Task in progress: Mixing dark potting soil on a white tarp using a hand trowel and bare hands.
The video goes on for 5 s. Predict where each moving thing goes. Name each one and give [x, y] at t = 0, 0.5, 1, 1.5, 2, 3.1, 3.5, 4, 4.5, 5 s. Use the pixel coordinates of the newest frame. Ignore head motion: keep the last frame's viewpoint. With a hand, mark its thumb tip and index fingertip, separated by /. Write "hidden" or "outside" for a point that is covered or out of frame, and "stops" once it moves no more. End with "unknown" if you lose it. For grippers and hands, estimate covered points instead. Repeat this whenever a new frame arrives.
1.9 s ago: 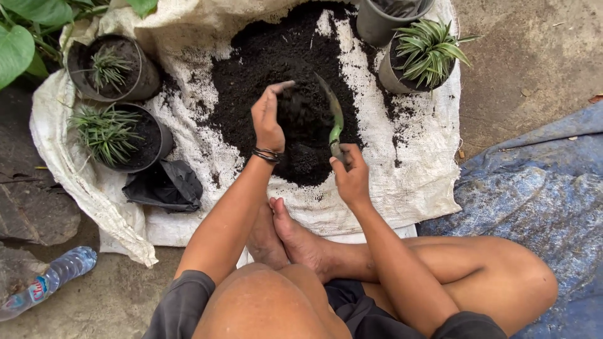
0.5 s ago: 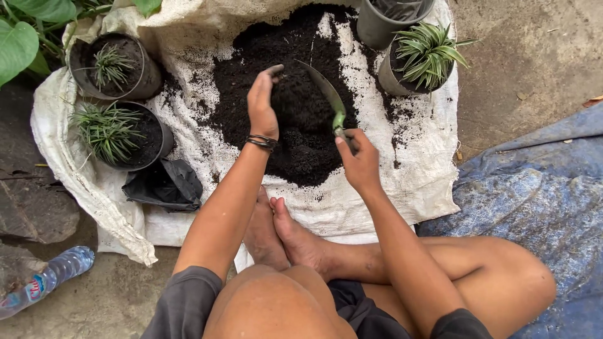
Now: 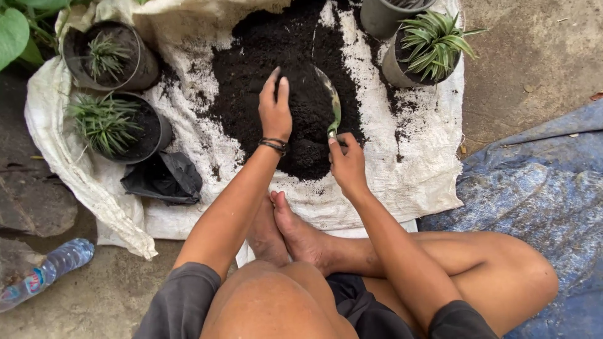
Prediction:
green hand trowel: [335, 111] [347, 100] [331, 114] [353, 111] [329, 107] [348, 101] [334, 112] [360, 111] [338, 107] [345, 64]
left hand: [284, 80]/[279, 68] [301, 103]/[294, 74] [285, 79]/[272, 71] [299, 95]/[293, 91] [273, 80]/[272, 65] [267, 79]/[286, 90] [286, 89]/[277, 75] [266, 83]/[267, 74] [278, 84]/[293, 78] [282, 49]/[267, 30]
right hand: [334, 141]/[329, 143] [350, 138]/[358, 127] [332, 145]/[329, 146] [355, 144]/[355, 143] [327, 144]/[327, 141] [350, 144]/[352, 136] [332, 145]/[329, 147] [358, 146]/[360, 142] [341, 146]/[342, 139] [347, 98]/[349, 97]

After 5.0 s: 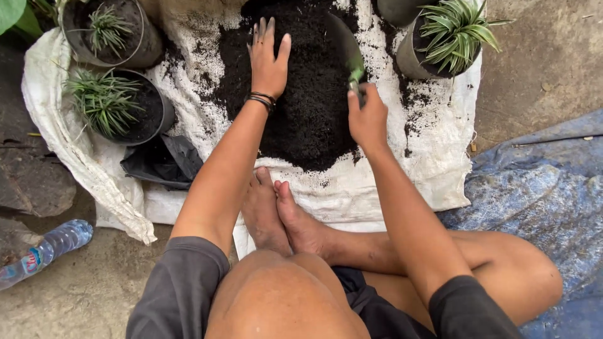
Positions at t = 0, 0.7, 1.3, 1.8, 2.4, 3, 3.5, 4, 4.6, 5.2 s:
green hand trowel: [352, 58] [363, 87] [372, 90] [341, 98] [321, 127] [333, 126] [340, 111] [337, 108] [345, 108] [341, 104]
pile of dark potting soil: [298, 77] [292, 85] [291, 85] [285, 90] [295, 88] [294, 85] [292, 83] [297, 80] stops
left hand: [288, 40]/[273, 19] [268, 64]/[262, 54] [265, 67]/[276, 64] [294, 76]/[300, 64] [244, 83]/[256, 79] [252, 78]/[265, 76] [253, 80]/[266, 79] [253, 82]/[265, 81] [255, 81]/[267, 80] [289, 70]/[298, 57]
right hand: [352, 94]/[354, 93] [365, 120]/[367, 121] [375, 134]/[379, 130] [340, 140]/[342, 134] [329, 162]/[333, 155] [337, 158]/[341, 156] [344, 146]/[346, 145] [339, 146]/[342, 142] [350, 145]/[354, 140] [338, 145]/[342, 140]

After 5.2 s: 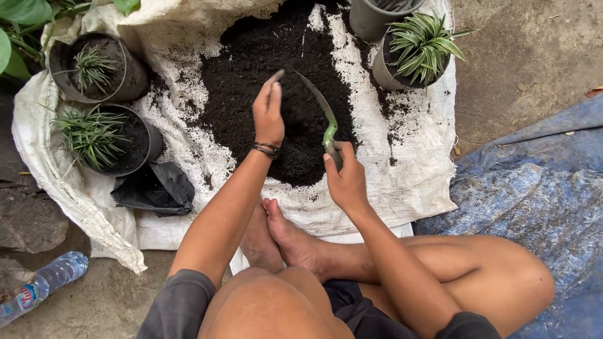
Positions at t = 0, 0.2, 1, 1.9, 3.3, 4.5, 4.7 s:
green hand trowel: [328, 115] [341, 108] [342, 122] [335, 155] [358, 89] [334, 113] [344, 107]
left hand: [275, 85]/[283, 72] [254, 92]/[271, 98] [274, 87]/[274, 77] [280, 125]/[270, 108] [250, 65]/[255, 60] [274, 84]/[286, 72] [249, 75]/[268, 72]
right hand: [328, 155]/[331, 149] [341, 153]/[345, 145] [338, 156]/[340, 152] [316, 191]/[319, 184] [362, 131]/[368, 123] [333, 150]/[339, 143] [350, 150]/[359, 132]

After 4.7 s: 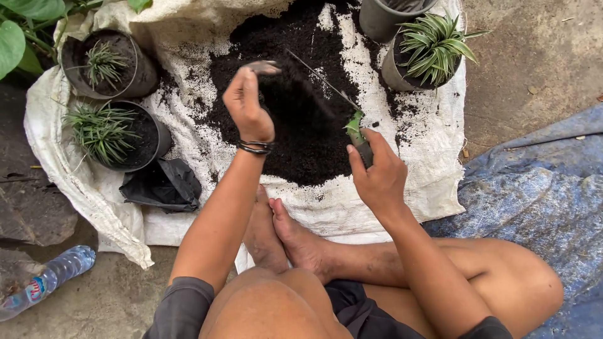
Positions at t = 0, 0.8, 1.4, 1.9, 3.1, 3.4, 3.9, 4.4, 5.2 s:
green hand trowel: [348, 105] [355, 104] [343, 113] [331, 126] [351, 105] [346, 130] [341, 112] [323, 128] [330, 167]
left hand: [252, 73]/[271, 70] [235, 81]/[254, 70] [274, 93]/[276, 73] [279, 97]/[272, 84] [225, 84]/[256, 88] [271, 107]/[260, 95] [241, 92]/[269, 91] [283, 96]/[273, 84] [209, 97]/[229, 92]
right hand: [353, 149]/[363, 131] [355, 147]/[360, 138] [339, 150]/[338, 146] [328, 155]/[326, 153] [351, 151]/[356, 141] [338, 168]/[342, 161] [339, 160]/[342, 151] [322, 163]/[320, 158] [360, 189]/[357, 181]

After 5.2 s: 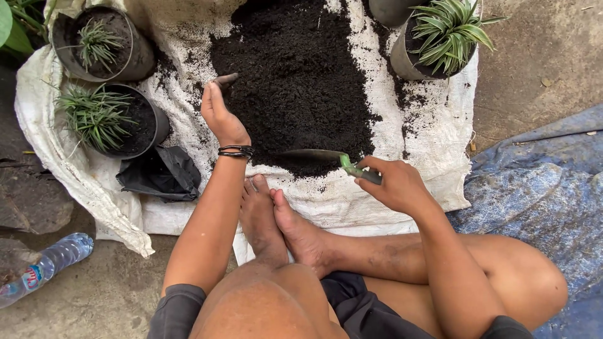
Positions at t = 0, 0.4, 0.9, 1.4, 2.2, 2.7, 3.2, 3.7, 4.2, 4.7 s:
green hand trowel: [334, 158] [332, 130] [344, 122] [356, 107] [362, 107] [337, 112] [334, 125] [354, 111] [341, 123] [340, 118]
left hand: [210, 82]/[232, 76] [223, 84]/[244, 78] [278, 87]/[270, 70] [243, 86]/[251, 76] [244, 81]/[237, 63] [259, 89]/[261, 68] [287, 92]/[276, 76] [240, 88]/[232, 74] [277, 90]/[273, 71] [277, 90]/[264, 76]
right hand: [365, 183]/[361, 173] [355, 163]/[356, 154] [333, 162]/[333, 158] [355, 156]/[361, 149] [359, 150]/[363, 144] [335, 156]/[339, 150] [329, 159]/[326, 156] [350, 157]/[353, 152] [337, 162]/[340, 156] [330, 158]/[331, 153]

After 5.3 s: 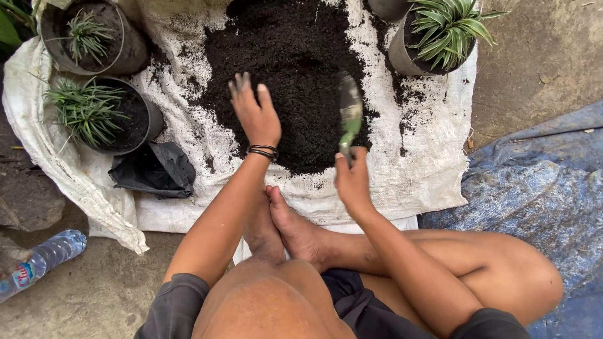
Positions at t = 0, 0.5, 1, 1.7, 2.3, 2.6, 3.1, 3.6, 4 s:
green hand trowel: [351, 115] [361, 93] [334, 60] [329, 92] [341, 110] [344, 102] [339, 115] [362, 101] [335, 115]
left hand: [261, 88]/[247, 74] [235, 61]/[252, 57] [280, 30]/[284, 17] [278, 66]/[278, 51] [278, 81]/[271, 66] [265, 75]/[280, 50] [281, 83]/[270, 68] [228, 74]/[247, 73] [281, 84]/[282, 66]
right hand: [338, 156]/[342, 153] [354, 144]/[359, 135] [328, 101]/[328, 99] [322, 131]/[323, 127] [330, 149]/[330, 146] [337, 148]/[341, 139] [329, 149]/[326, 147] [359, 147]/[361, 143] [328, 153]/[325, 151]

